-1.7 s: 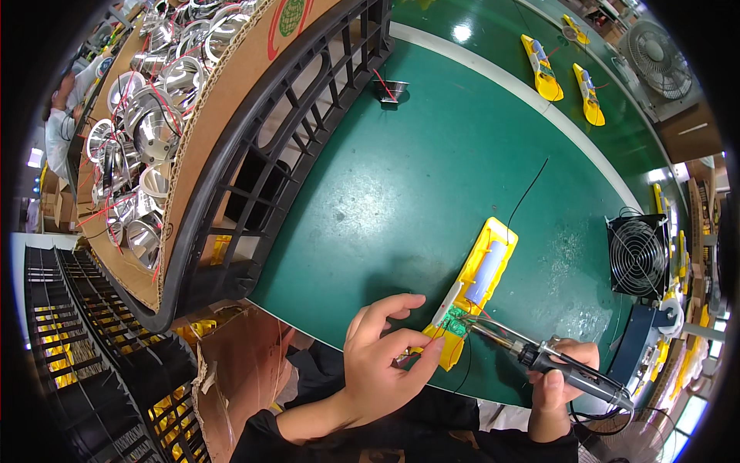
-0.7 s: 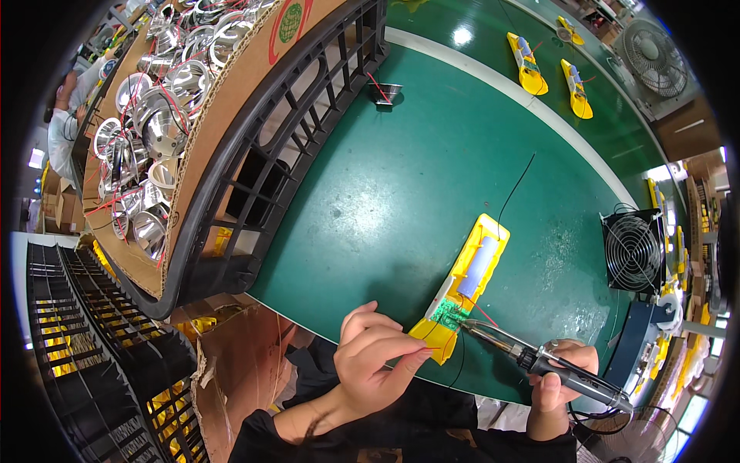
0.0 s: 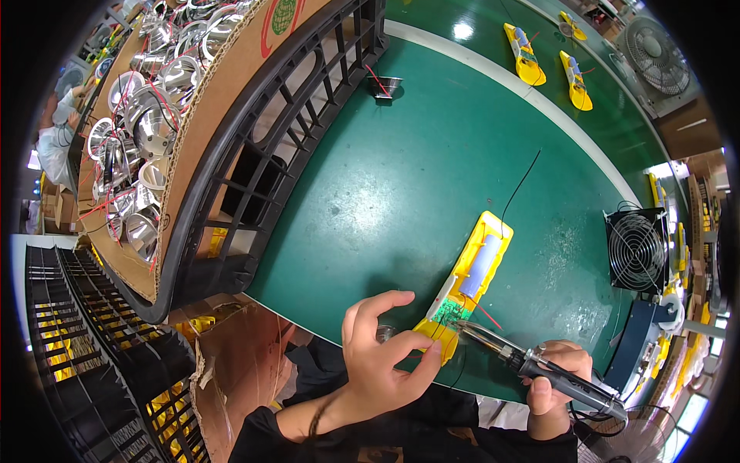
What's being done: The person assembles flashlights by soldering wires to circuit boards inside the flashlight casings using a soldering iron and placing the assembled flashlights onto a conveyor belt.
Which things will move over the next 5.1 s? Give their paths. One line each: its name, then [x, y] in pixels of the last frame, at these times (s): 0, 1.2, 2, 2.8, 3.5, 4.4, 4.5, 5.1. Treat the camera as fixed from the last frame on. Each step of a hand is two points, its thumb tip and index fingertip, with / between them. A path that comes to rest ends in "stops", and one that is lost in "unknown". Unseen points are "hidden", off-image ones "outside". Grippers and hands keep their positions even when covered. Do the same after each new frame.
soldering iron: [555, 373] [555, 369] [553, 369] [566, 373] [575, 373] [554, 380] stops
right hand: [526, 383]/[545, 359] [531, 382]/[547, 358] [534, 380]/[550, 358] [552, 380]/[566, 356] [560, 374]/[571, 356] [527, 379]/[542, 364] stops

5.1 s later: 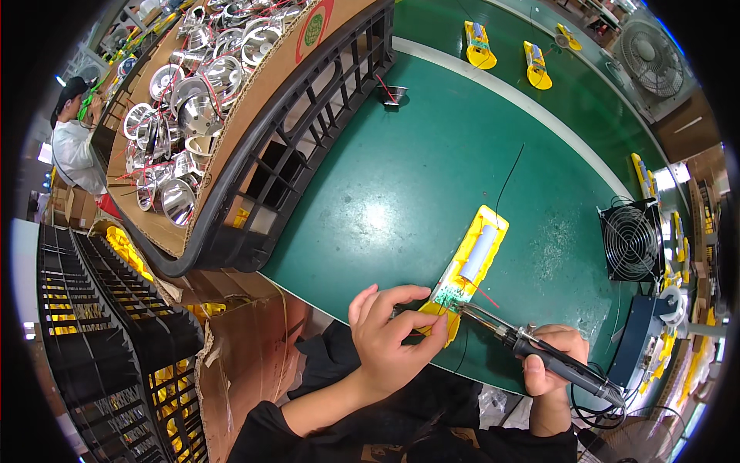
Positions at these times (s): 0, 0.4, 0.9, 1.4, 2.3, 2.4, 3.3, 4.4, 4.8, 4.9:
soldering iron: [552, 355] [552, 356] [552, 355] [558, 354] [556, 356] [554, 355] [556, 354] [564, 357] [584, 355] [600, 350]
yellow flashlight casing: [467, 273] [467, 273] [467, 273] [467, 273] [467, 273] [467, 273] [467, 273] [467, 273] [455, 276] [459, 254]
left hand: [436, 321]/[431, 324] [436, 321]/[431, 324] [437, 323]/[430, 324] [436, 322]/[431, 324] [437, 319]/[432, 320] [437, 321]/[432, 320] [437, 320]/[433, 321] [432, 319]/[429, 319] [431, 343]/[423, 304] [446, 324]/[435, 278]
right hand: [523, 355]/[538, 341] [524, 355]/[539, 341] [524, 355]/[540, 340] [535, 358]/[550, 338] [527, 352]/[542, 339] [526, 352]/[542, 340] [529, 353]/[544, 337] [534, 351]/[548, 340] [560, 345]/[571, 337] [578, 341]/[587, 333]

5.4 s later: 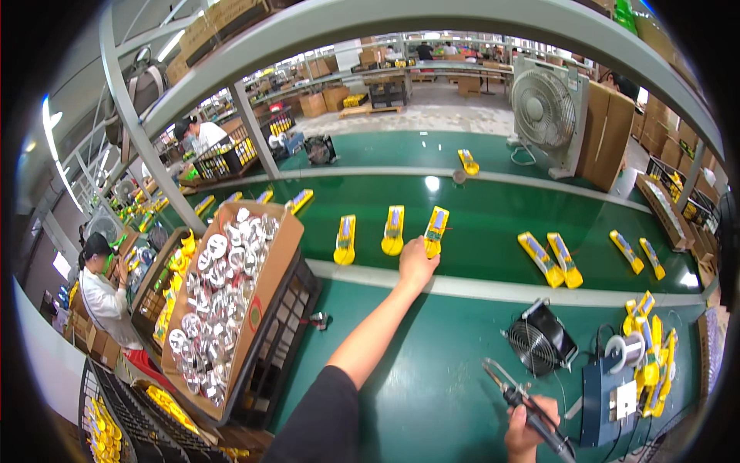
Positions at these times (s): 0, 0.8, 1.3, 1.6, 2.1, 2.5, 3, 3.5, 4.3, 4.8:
soldering iron: [531, 411] [538, 404] [537, 408] [534, 407] [486, 434] [452, 447] stops
yellow flashlight casing: [436, 230] [423, 214] stops
yellow flashlight casing: [346, 240] [356, 293] [385, 407] stops
silver reflector with wires: [382, 364] [406, 243] stops
silver reflector with wires: [320, 321] [320, 321] [320, 321] [324, 320] [330, 440] [353, 449] stops
left hand: [439, 256]/[424, 240] [357, 320]/[334, 294] [322, 338]/[303, 326] [316, 320]/[316, 316] [344, 431]/[343, 429] [367, 438]/[365, 437] stops
right hand: [515, 409]/[526, 401] [524, 399]/[530, 392] [529, 401]/[534, 394] [527, 399]/[532, 392] [482, 438]/[493, 423] [433, 454]/[453, 440] [427, 451]/[446, 438] [429, 450]/[442, 438] [427, 445]/[437, 450] [431, 446]/[442, 453]

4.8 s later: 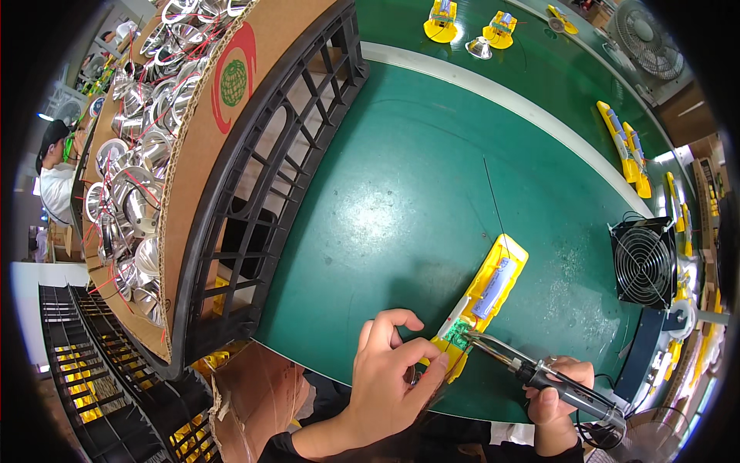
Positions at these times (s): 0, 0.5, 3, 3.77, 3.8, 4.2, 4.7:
soldering iron: [557, 383] [565, 389] [557, 387] [617, 401] [620, 396] [618, 346] [630, 349]
yellow flashlight casing: [480, 306] [480, 306] [480, 306] [486, 252] [489, 228] [520, 47] [501, 37]
yellow flashlight casing: [441, 22] [441, 22] [441, 22] [441, 22] [441, 22] [441, 22] [398, 1]
silver reflector with wires: [413, 374] hidden [414, 379] hidden hidden hidden [487, 58]
left hand: [438, 362]/[435, 361] [428, 377]/[426, 370] [439, 360]/[435, 361] [466, 340]/[452, 288] [477, 307]/[462, 254] [535, 68]/[521, 40] [408, 17]/[382, 13]
right hand: [543, 386]/[533, 387] [551, 404]/[561, 374] [543, 404]/[557, 374] [607, 417]/[610, 390] [615, 414]/[611, 388] [621, 368]/[620, 359] [624, 354]/[629, 342]

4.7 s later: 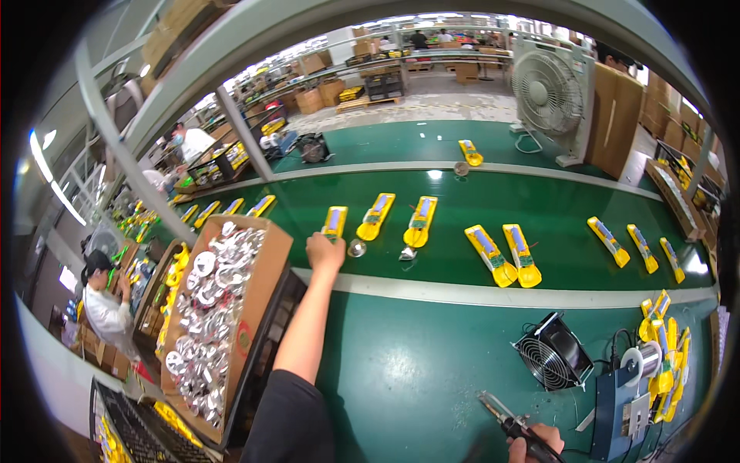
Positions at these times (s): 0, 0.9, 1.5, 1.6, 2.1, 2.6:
soldering iron: [523, 434] [515, 438] [523, 438] [521, 438] [510, 442] [524, 461]
yellow flashlight casing: [333, 227] [392, 441] stops
silver reflector with wires: hidden hidden [285, 396] [320, 400] [323, 412] [314, 460]
left hand: [341, 240]/[325, 240] [234, 366]/[212, 344] [291, 393]/[279, 384] [328, 400]/[318, 387] [312, 438]/[308, 430] [312, 456]/[304, 452]
right hand: [512, 439]/[522, 429] [508, 435]/[516, 426] [511, 435]/[518, 426] [509, 434]/[516, 426] [502, 442]/[515, 430] outside/[534, 454]

